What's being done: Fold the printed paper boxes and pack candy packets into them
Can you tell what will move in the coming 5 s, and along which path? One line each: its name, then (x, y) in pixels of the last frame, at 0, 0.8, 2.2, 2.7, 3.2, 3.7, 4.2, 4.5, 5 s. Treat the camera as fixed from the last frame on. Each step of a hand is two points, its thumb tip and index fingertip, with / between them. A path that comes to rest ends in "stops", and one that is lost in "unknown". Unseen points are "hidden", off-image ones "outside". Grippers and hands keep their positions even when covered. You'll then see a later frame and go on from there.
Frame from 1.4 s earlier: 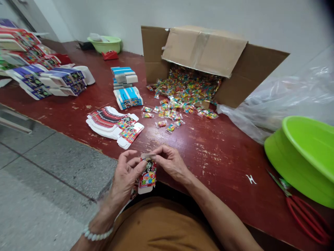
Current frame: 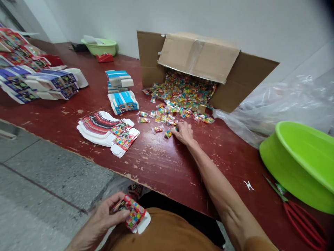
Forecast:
red printed paper box: (134, 213) (145, 183) (141, 198) (141, 198) (133, 199) hidden hidden hidden hidden
red printed paper box: (125, 141) (125, 141) (125, 141) (125, 141) (125, 141) (125, 142) (126, 149) (128, 149) (132, 175)
small clear candy packet: (175, 129) (148, 175) hidden hidden hidden hidden hidden hidden hidden
left hand: (133, 212)/(132, 210) (152, 189)/(151, 172) (138, 165)/(154, 162) (145, 170)/(153, 167) (128, 189)/(132, 180) (117, 170)/(115, 163) (128, 153)/(121, 149) (125, 152)/(121, 153) (140, 173)/(148, 167)
right hand: (172, 130)/(175, 125) (148, 175)/(145, 170) (138, 182)/(138, 184) (140, 188)/(140, 186) (163, 140)/(160, 137) (127, 139)/(133, 132) (130, 146)/(133, 135) (132, 147)/(135, 132) (134, 148)/(135, 149)

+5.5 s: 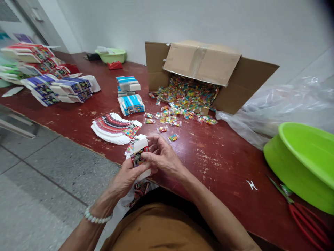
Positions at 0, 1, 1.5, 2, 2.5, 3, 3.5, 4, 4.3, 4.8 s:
red printed paper box: (139, 156) (145, 171) (148, 172) (149, 172) (148, 174) (152, 171) (155, 177) (153, 181) (154, 180) (153, 185)
left hand: (153, 160)/(153, 157) (156, 171)/(156, 167) (157, 171)/(157, 172) (157, 172)/(158, 176) (153, 166)/(157, 178) (159, 177)/(159, 180) (163, 179)/(163, 185) (162, 180)/(162, 189) (162, 179)/(161, 188) (164, 186)/(161, 184)
right hand: (142, 156)/(146, 140) (151, 166)/(148, 162) (155, 165)/(153, 161) (157, 159)/(159, 160) (160, 162)/(158, 167) (157, 162)/(157, 161) (159, 170)/(162, 167) (160, 170)/(161, 172) (159, 170)/(161, 171) (157, 176)/(164, 171)

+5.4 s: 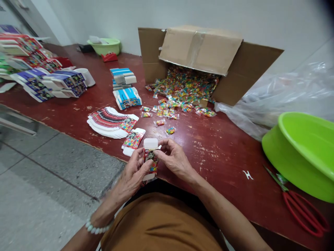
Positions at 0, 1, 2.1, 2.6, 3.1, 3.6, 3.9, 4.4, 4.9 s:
red printed paper box: (150, 161) (150, 168) (147, 171) (147, 172) (152, 187) (130, 186) (135, 168) (136, 169) (139, 174)
candy packet with green, yellow and blue sweets: (171, 130) (171, 130) (171, 130) (171, 130) (170, 129) (153, 136) (147, 139) (143, 154) (142, 162)
left hand: (153, 159)/(151, 148) (147, 156)/(147, 150) (144, 152)/(155, 149) (147, 153)/(155, 148) (150, 173)/(153, 171) (137, 191)/(139, 183) (144, 168)/(142, 165) (145, 171)/(143, 163) (138, 155)/(150, 164)
right hand: (154, 152)/(157, 145) (156, 153)/(152, 153) (151, 156)/(152, 158) (152, 156)/(153, 162) (167, 133)/(168, 130) (171, 132)/(168, 131) (152, 134)/(154, 132) (147, 151)/(145, 151) (144, 155)/(146, 145)

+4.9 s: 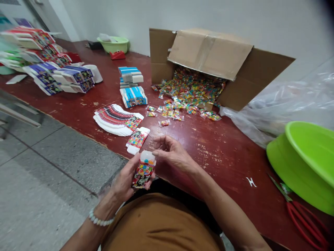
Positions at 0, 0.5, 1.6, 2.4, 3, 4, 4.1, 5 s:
red printed paper box: (137, 139) (137, 139) (137, 139) (137, 139) (138, 141) (141, 141) (142, 145) (150, 158)
left hand: (144, 154)/(154, 163) (149, 161)/(156, 155) (147, 152)/(160, 151) (136, 153)/(142, 148) (123, 168)/(120, 159) (138, 146)/(137, 145) (141, 146)/(141, 149) (162, 167)/(159, 167)
right hand: (150, 155)/(152, 144) (149, 163)/(148, 155) (146, 160)/(152, 163) (135, 190)/(134, 156) (137, 139)/(145, 122) (145, 135)/(149, 136) (145, 137)/(150, 137) unknown

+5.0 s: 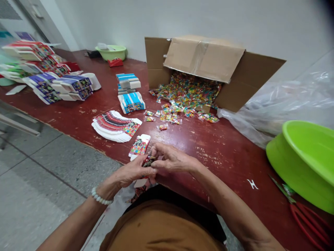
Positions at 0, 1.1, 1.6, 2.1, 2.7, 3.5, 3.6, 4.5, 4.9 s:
red printed paper box: (148, 164) (153, 172) (147, 170) (147, 170) (147, 170) (131, 208) (130, 212) (137, 177) (138, 181)
left hand: (160, 173)/(158, 173) (154, 162)/(147, 158) (151, 158)/(147, 155) (145, 151)/(156, 164) (146, 151)/(157, 161) (133, 215)/(133, 210) (132, 217)/(133, 212) (137, 164)/(146, 165) (140, 161)/(147, 165)

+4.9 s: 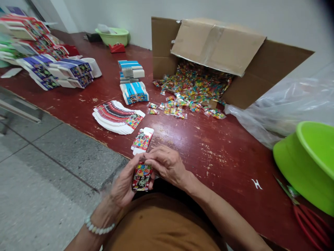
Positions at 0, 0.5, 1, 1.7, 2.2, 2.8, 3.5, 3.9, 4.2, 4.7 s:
red printed paper box: (142, 176) (140, 175) (137, 181) hidden hidden hidden hidden hidden hidden hidden
red printed paper box: (142, 140) (142, 140) (141, 142) (142, 147) (143, 151) (147, 160) (151, 156) (154, 155) (155, 162) (151, 163)
left hand: (144, 155)/(151, 160) (138, 151)/(152, 150) (137, 165)/(142, 161) (141, 146)/(144, 141) (148, 147)/(151, 146) (156, 171)/(155, 168) (163, 154)/(157, 150) (156, 152)/(143, 141) (152, 149)/(148, 149) (149, 144)/(158, 157)
right hand: (143, 163)/(144, 165) (140, 161)/(145, 165) (144, 145)/(145, 140) (148, 139)/(150, 139) (148, 145)/(152, 142) (153, 162)/(148, 145) (154, 145)/(154, 149) (156, 145)/(159, 138) (155, 147)/(158, 144) (153, 147)/(154, 150)

